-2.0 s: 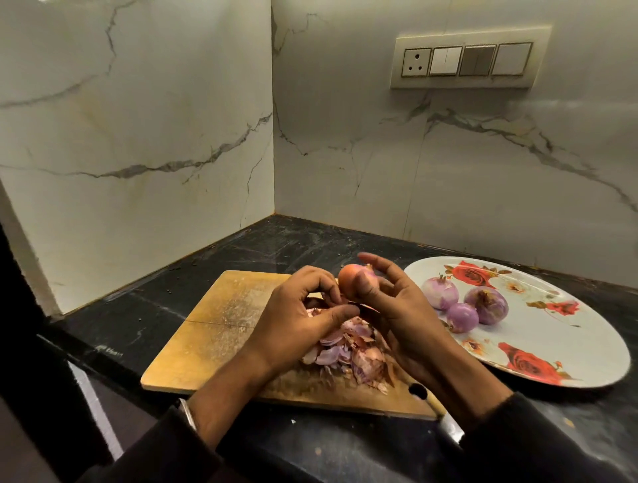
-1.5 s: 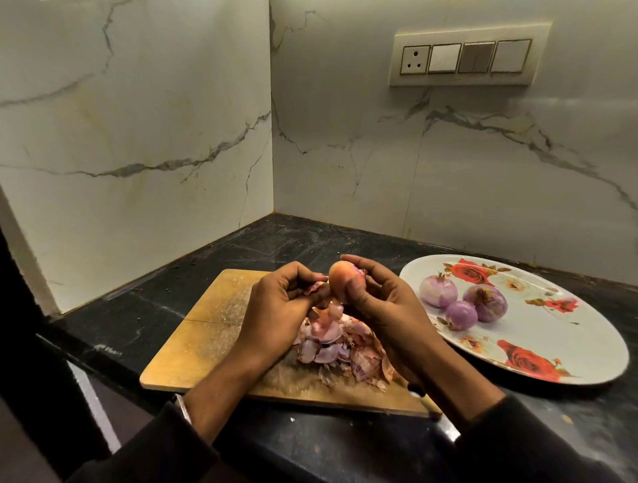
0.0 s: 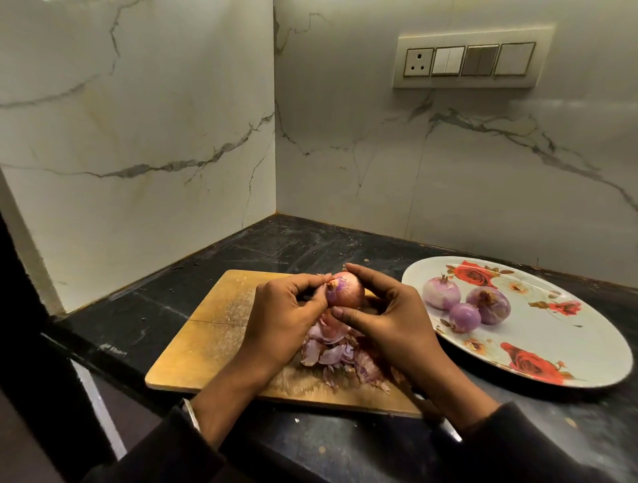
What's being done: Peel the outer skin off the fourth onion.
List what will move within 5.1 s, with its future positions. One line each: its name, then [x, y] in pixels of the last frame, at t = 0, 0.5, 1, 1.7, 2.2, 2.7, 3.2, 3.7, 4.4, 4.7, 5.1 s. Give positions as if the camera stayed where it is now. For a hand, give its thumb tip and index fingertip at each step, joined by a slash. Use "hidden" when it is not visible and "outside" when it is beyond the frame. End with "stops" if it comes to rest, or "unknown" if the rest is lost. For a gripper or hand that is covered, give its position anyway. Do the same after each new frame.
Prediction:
small red onion: [345, 292] [339, 293] [338, 291] [341, 289] [337, 294] [342, 289] [339, 293] [338, 294] [347, 281] [357, 277] [349, 283]
left hand: [324, 289]/[330, 265] [317, 285]/[325, 270] [319, 282]/[325, 264] [318, 278]/[326, 268] [314, 280]/[323, 271] [318, 275]/[327, 269] [317, 279]/[327, 273] [317, 279]/[325, 273] [311, 277]/[321, 277] [323, 279]/[333, 285] [336, 291]/[332, 262]
right hand: [333, 317]/[345, 265] [325, 320]/[339, 267] [328, 317]/[335, 265] [334, 318]/[338, 266] [328, 322]/[332, 270] [337, 318]/[339, 265] [338, 321]/[337, 269] [335, 323]/[335, 268] [349, 296]/[346, 263] [362, 282]/[357, 256] [355, 292]/[350, 264]

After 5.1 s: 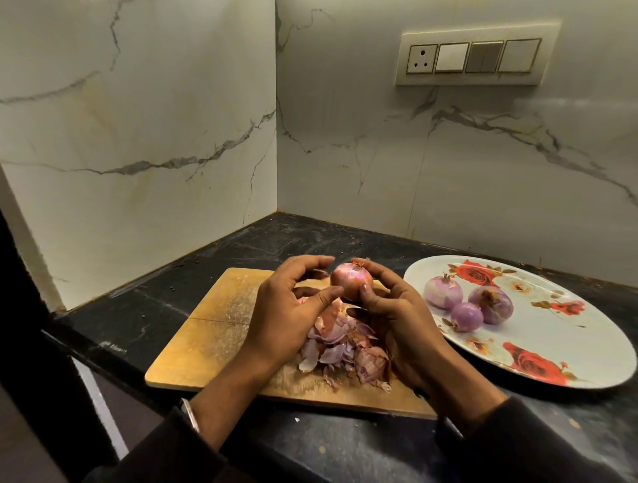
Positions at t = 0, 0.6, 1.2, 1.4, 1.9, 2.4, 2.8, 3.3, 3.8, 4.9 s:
small red onion: [351, 282] [348, 289] [349, 288] [345, 283] [353, 288] [350, 286] [350, 287] [350, 287] [349, 286] [366, 272]
left hand: [337, 289]/[333, 260] [345, 311]/[331, 285] [351, 303]/[335, 284] [341, 294]/[327, 275] [345, 298]/[334, 283] [344, 298]/[333, 279] [346, 295]/[333, 284] [349, 301]/[334, 286] [346, 300]/[335, 282] [366, 303]/[347, 294]
right hand: [357, 290]/[352, 262] [349, 297]/[345, 263] [353, 290]/[344, 264] [359, 281]/[345, 262] [355, 292]/[354, 272] [350, 291]/[353, 273] [350, 289]/[350, 275] [361, 278]/[347, 279] [363, 270]/[349, 285] [385, 263]/[360, 263]

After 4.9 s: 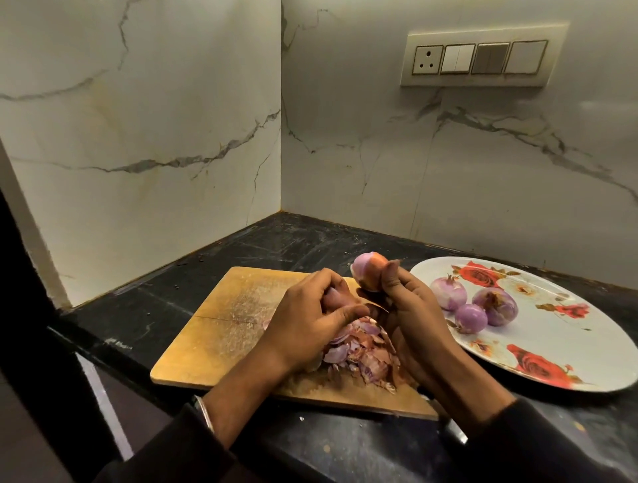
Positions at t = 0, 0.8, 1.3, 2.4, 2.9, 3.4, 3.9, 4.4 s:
small red onion: [371, 272] [348, 277] [345, 285] [343, 286] [347, 280] [351, 285] [349, 290] [345, 291]
left hand: [371, 303]/[352, 294] [326, 277]/[331, 252] [321, 279]/[334, 259] [323, 275]/[332, 265] [311, 272]/[323, 273] [333, 273]/[337, 259] [332, 281]/[336, 262] [325, 281]/[335, 268]
right hand: [391, 264]/[364, 264] [345, 287]/[350, 255] [337, 312]/[352, 272] [338, 308]/[347, 267] [342, 304]/[351, 263] [349, 299]/[351, 258] [345, 304]/[350, 264] [341, 310]/[348, 266]

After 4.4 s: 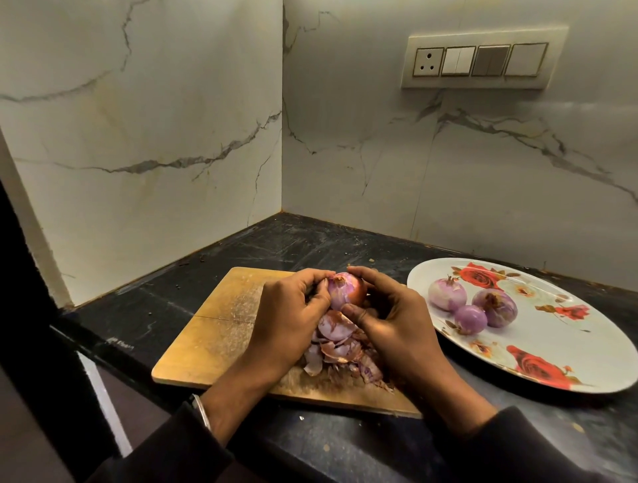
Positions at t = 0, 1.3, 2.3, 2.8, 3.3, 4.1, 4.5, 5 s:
left hand: [325, 282]/[334, 269] [310, 263]/[320, 262] [308, 273]/[323, 266] [328, 276]/[331, 267] [339, 283]/[342, 268] [340, 279]/[337, 260] [323, 272]/[325, 265] [335, 277]/[338, 261]
right hand: [341, 311]/[347, 267] [335, 315]/[336, 272] [353, 294]/[350, 264] [363, 281]/[354, 264] [355, 286]/[348, 261] [349, 290]/[347, 262] [338, 300]/[339, 270] [353, 289]/[354, 265]

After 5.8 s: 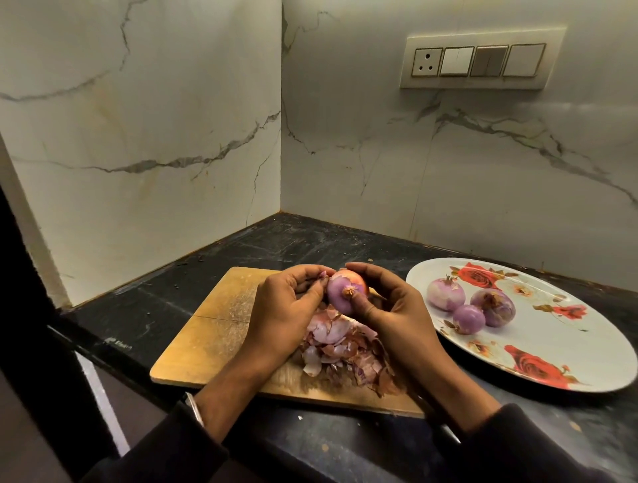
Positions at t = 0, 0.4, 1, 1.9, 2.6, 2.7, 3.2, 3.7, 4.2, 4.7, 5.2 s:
small red onion: [347, 291] [344, 287] [356, 286] [357, 279] [355, 285] [355, 283] [357, 282] [353, 293] [353, 291] [349, 291] [347, 286]
left hand: [323, 281]/[331, 268] [315, 278]/[328, 266] [326, 285]/[336, 274] [340, 279]/[342, 293] [336, 280]/[335, 280] [334, 278]/[335, 282] [331, 274]/[331, 276] [336, 281]/[340, 264] [329, 278]/[338, 263] [326, 279]/[338, 268] [319, 278]/[330, 268]
right hand: [347, 295]/[346, 268] [353, 288]/[346, 263] [356, 287]/[353, 263] [366, 272]/[355, 263] [366, 277]/[350, 267] [366, 277]/[351, 267] [347, 290]/[360, 258] [340, 301]/[351, 260] [341, 306]/[349, 265] [338, 304]/[347, 268] [343, 296]/[347, 265]

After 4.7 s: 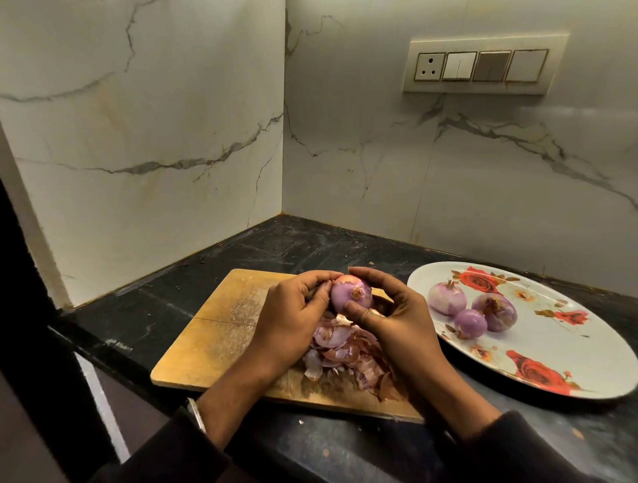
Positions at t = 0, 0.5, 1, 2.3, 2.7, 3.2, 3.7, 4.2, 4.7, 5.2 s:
small red onion: [351, 295] [349, 289] [356, 279] [356, 295] [349, 297] [350, 295] [347, 291] [355, 283] [354, 296] [353, 294]
left hand: [327, 283]/[340, 271] [321, 281]/[332, 271] [304, 272]/[317, 266] [337, 286]/[343, 271] [329, 286]/[337, 272] [327, 285]/[340, 269] [323, 282]/[334, 271] [326, 281]/[334, 273] [343, 285]/[343, 267] [337, 283]/[341, 261]
right hand: [340, 307]/[349, 271] [345, 300]/[349, 268] [361, 292]/[356, 261] [355, 298]/[354, 271] [344, 309]/[348, 275] [349, 299]/[353, 274] [356, 291]/[351, 268] [370, 283]/[358, 260] [366, 285]/[353, 270] [350, 294]/[352, 270]

